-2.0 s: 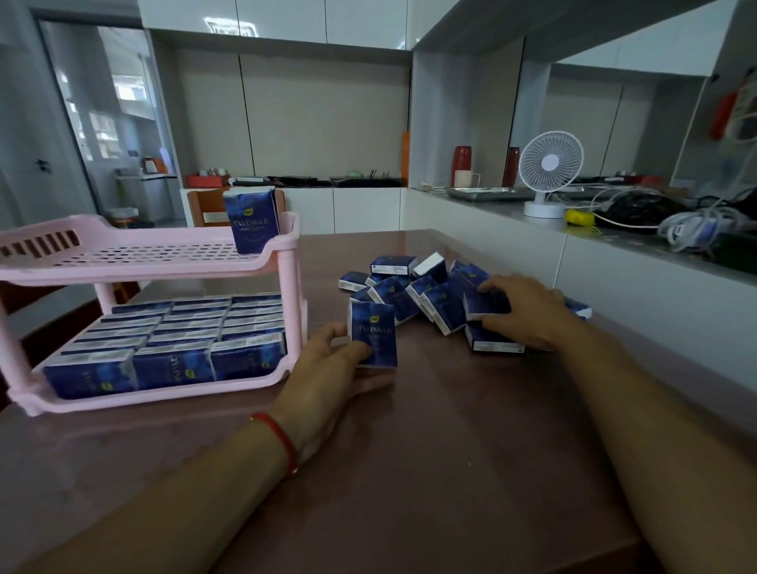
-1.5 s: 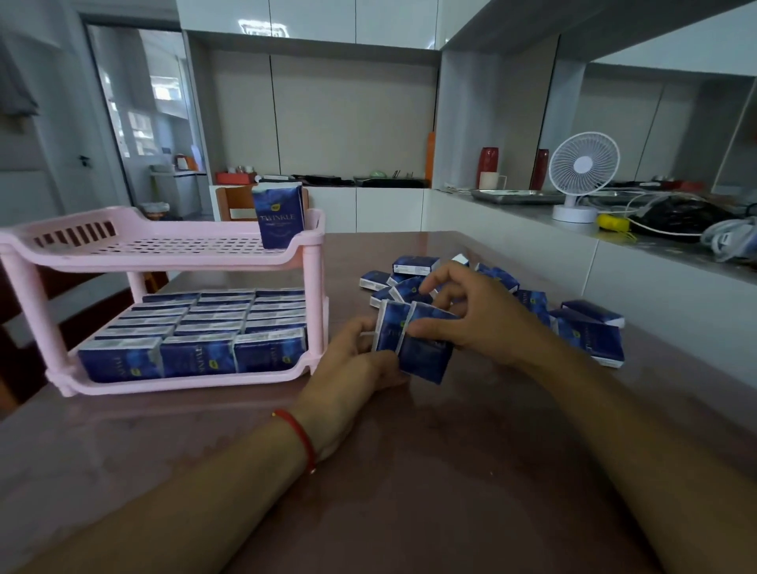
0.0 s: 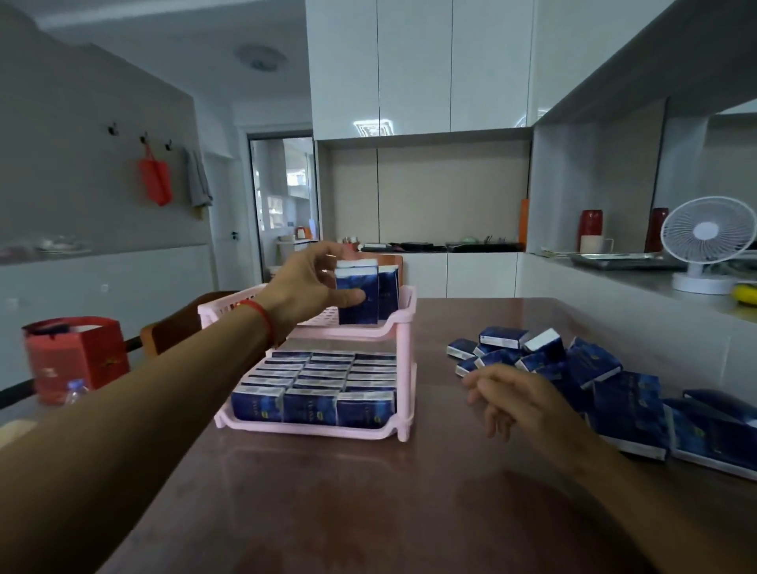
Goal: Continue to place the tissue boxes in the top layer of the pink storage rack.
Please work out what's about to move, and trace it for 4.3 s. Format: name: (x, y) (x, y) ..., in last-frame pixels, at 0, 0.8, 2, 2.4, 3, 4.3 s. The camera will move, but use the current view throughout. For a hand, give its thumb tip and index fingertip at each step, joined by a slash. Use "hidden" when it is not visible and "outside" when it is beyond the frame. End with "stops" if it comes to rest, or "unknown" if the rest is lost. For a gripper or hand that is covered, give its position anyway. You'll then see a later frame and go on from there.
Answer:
blue tissue pack: (357, 267) (377, 272) hidden hidden hidden hidden
blue tissue pack: (358, 297) (375, 300) stops
blue tissue pack: (628, 432) (628, 432) (628, 432) (610, 410) (543, 453) (508, 427)
blue tissue pack: (711, 439) (711, 439) (711, 439) (711, 439) (711, 439) (537, 442)
left hand: (360, 297)/(358, 265) (376, 308)/(375, 261) (349, 282)/(361, 251) (518, 449)/(538, 416) (533, 459)/(536, 421) (541, 483)/(518, 410)
right hand: (483, 381)/(464, 386) (466, 388)/(453, 395) (485, 394)/(477, 389) (596, 411)/(604, 396) (537, 483)/(534, 420) (528, 447)/(530, 384)

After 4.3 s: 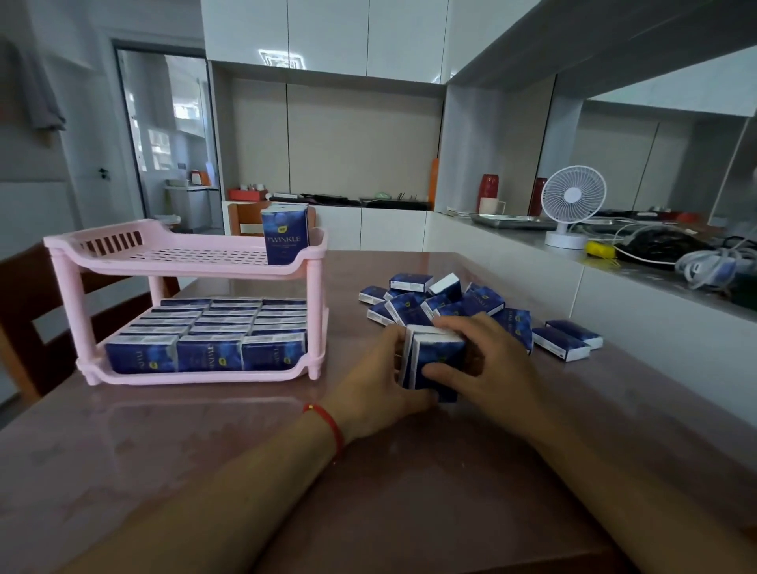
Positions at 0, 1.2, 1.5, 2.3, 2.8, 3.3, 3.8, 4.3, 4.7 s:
blue tissue pack: (413, 353) (236, 170) (275, 198) (279, 206) hidden hidden hidden hidden hidden
blue tissue pack: (436, 363) (247, 216) (278, 235) stops
blue tissue pack: hidden (457, 324) (457, 324) (457, 324) (457, 324) (443, 310) (419, 328) (403, 356) (396, 355)
blue tissue pack: (513, 328) (513, 328) (513, 328) (513, 328) (513, 328) (513, 328) (513, 328) (504, 330) (473, 348)
left hand: (439, 399)/(422, 340) (241, 219)/(241, 179) (272, 238)/(276, 201) (281, 247)/(291, 202) (251, 225)/(249, 168) (404, 372)/(417, 341) (408, 338)/(406, 333) (397, 347)/(404, 333) (391, 349)/(393, 334)
right hand: (429, 368)/(433, 316) (370, 292)/(364, 282) (369, 301)/(363, 287) (358, 304)/(354, 291) (375, 307)/(374, 292) (440, 319)/(461, 291) (398, 346)/(414, 292) (507, 340)/(512, 317) (477, 351)/(471, 326)

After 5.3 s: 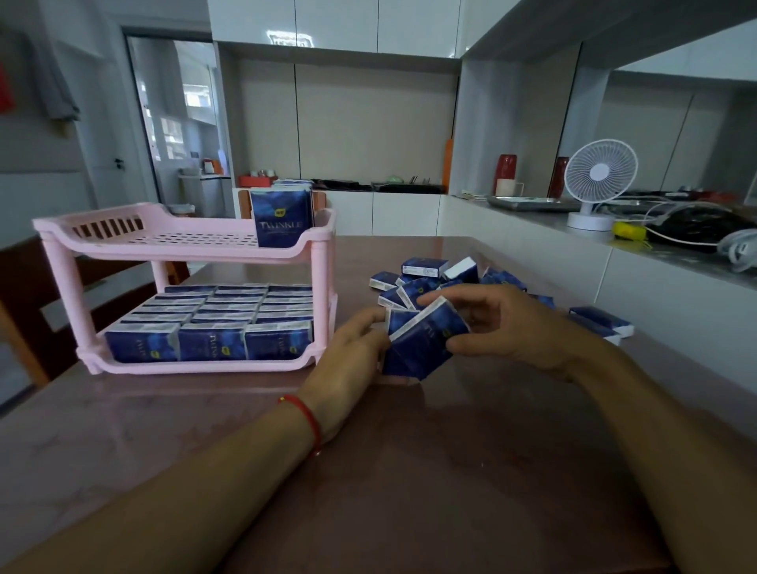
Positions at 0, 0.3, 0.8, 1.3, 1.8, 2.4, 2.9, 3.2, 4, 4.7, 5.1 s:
blue tissue pack: (400, 328) (402, 337) (354, 356) (141, 100) (227, 163) (240, 173) (240, 176) (237, 174) hidden hidden hidden
blue tissue pack: (427, 338) (428, 358) (375, 383) (152, 160) (232, 197) (247, 209) (248, 212) (245, 211) stops
blue tissue pack: hidden hidden hidden (454, 297) (454, 297) (454, 297) (454, 297) (454, 297) (454, 297) (454, 312) (437, 322)
blue tissue pack: hidden hidden hidden (497, 286) (497, 286) (497, 286) (497, 286) (497, 286) (490, 282) (359, 318) (359, 318)
left hand: (388, 345)/(411, 321) (428, 370)/(413, 330) (370, 388)/(367, 321) (168, 187)/(178, 120) (235, 212)/(245, 178) (249, 229)/(260, 181) (255, 226)/(254, 181) (248, 230)/(252, 174) (416, 352)/(425, 329) (420, 346)/(419, 331) (416, 328)/(416, 324)
right hand: (450, 344)/(424, 299) (439, 357)/(400, 303) (384, 366)/(373, 319) (360, 289)/(351, 301) (358, 291)/(346, 301) (356, 293)/(342, 298) (354, 297)/(342, 298) (354, 295)/(343, 299) (447, 317)/(468, 295) (446, 332)/(464, 333) (448, 298)/(444, 294)

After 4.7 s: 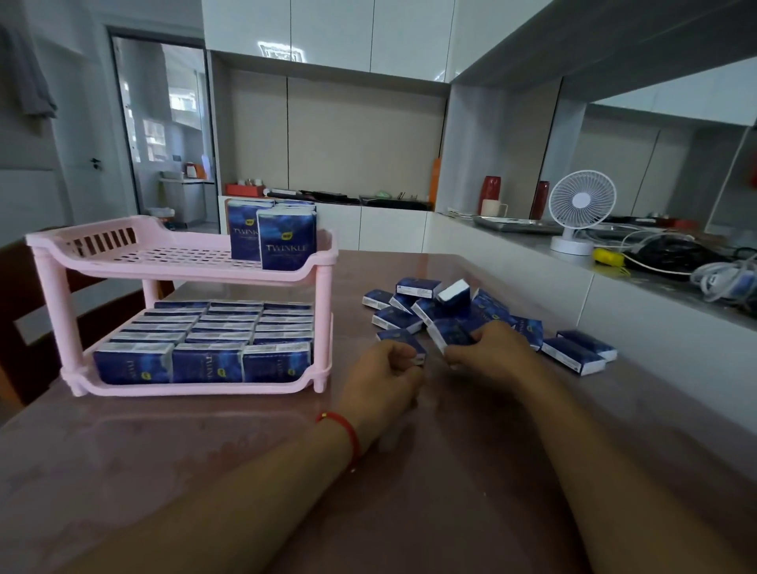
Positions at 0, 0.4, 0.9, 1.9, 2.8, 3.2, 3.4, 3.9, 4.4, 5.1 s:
blue tissue pack: (451, 335) (437, 346) (417, 358) (397, 337) (379, 345) (214, 211) (185, 162) (239, 203) (242, 204) hidden
blue tissue pack: hidden hidden hidden (419, 339) (388, 389) (228, 267) (190, 210) (237, 237) stops
left hand: (419, 370)/(418, 355) (416, 352)/(415, 347) (430, 350)/(413, 350) (415, 336)/(416, 337) (390, 394)/(372, 349) (231, 273)/(217, 221) (194, 220)/(187, 174) (240, 243)/(245, 206) (245, 260)/(250, 203) (186, 209)/(193, 173)
right hand: (443, 355)/(460, 356) (448, 322)/(443, 318) (437, 311)/(421, 329) (419, 380)/(406, 306) (414, 320)/(395, 334) (370, 353)/(365, 369) (368, 341)/(356, 364) (366, 344)/(352, 369) (362, 343)/(348, 371) (404, 349)/(400, 332)

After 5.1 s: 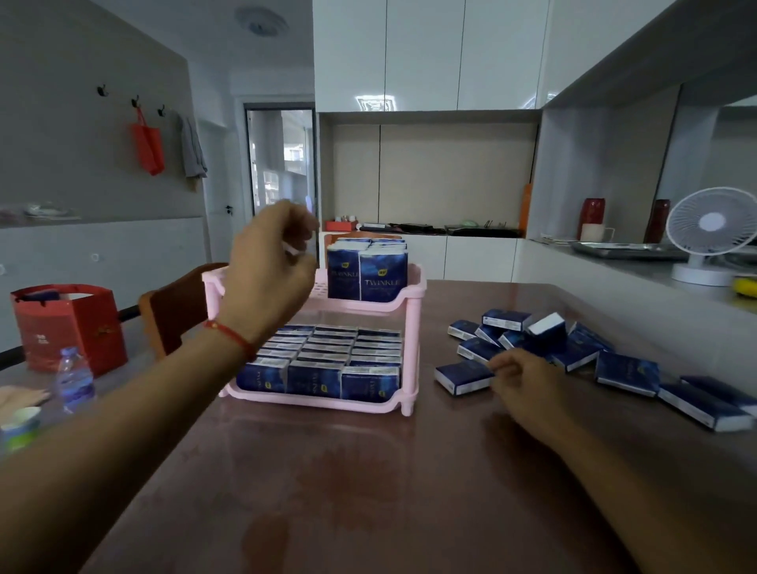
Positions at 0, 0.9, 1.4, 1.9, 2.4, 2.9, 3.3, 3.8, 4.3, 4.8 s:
blue tissue pack: (464, 376) (511, 380) (498, 403) (501, 404) (486, 409) (488, 389) (494, 397) (307, 238) (338, 244) (337, 245)
blue tissue pack: (704, 406) (704, 406) (680, 393) (706, 378) (524, 393) (510, 418) (492, 434) (316, 282) (338, 273) (337, 273)
left hand: (307, 253)/(313, 225) (496, 379)/(469, 376) (490, 415)/(486, 384) (494, 411)/(493, 378) (473, 389)/(501, 378) (498, 412)/(489, 377) (487, 442)/(482, 392) (312, 295)/(317, 244) (330, 286)/(336, 252) (333, 291)/(340, 238)
right hand: (491, 382)/(487, 364) (524, 418)/(498, 342) (682, 401)/(704, 385) (670, 371)/(733, 372) (543, 416)/(530, 380) (525, 412)/(508, 362) (498, 414)/(494, 377) (482, 328)/(458, 334) (479, 359)/(461, 362) (473, 362)/(455, 366)

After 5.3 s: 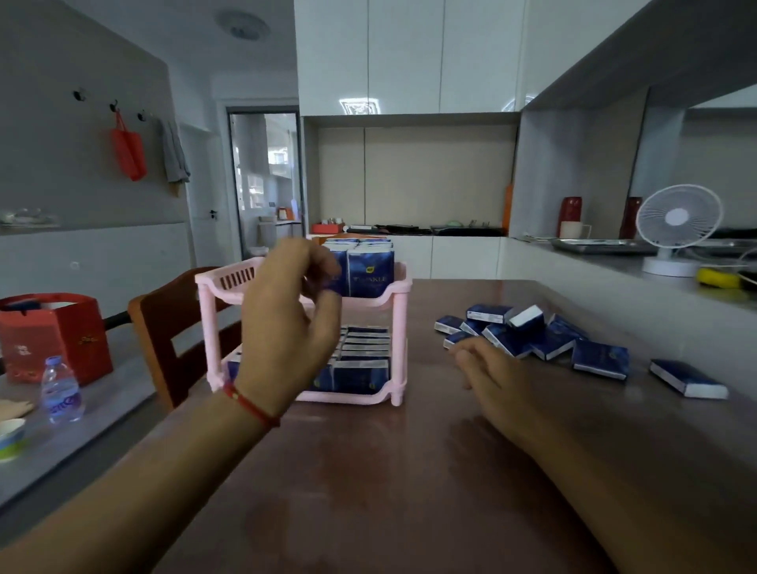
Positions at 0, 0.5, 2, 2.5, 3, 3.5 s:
blue tissue pack: (687, 379) (664, 372) (536, 375) (513, 359) (528, 364) (503, 360)
blue tissue pack: (600, 360) (600, 360) (601, 357) (542, 372) (535, 380) (480, 400)
left hand: (323, 288)/(335, 272) (546, 404)/(557, 371) (529, 381)/(527, 358) (508, 357)/(508, 339) (527, 401)/(513, 359) (494, 410)/(492, 340)
right hand: (461, 349)/(452, 357) (646, 375)/(657, 372) (603, 357)/(627, 348) (561, 368)/(546, 333) (548, 379)/(537, 335) (499, 390)/(491, 347)

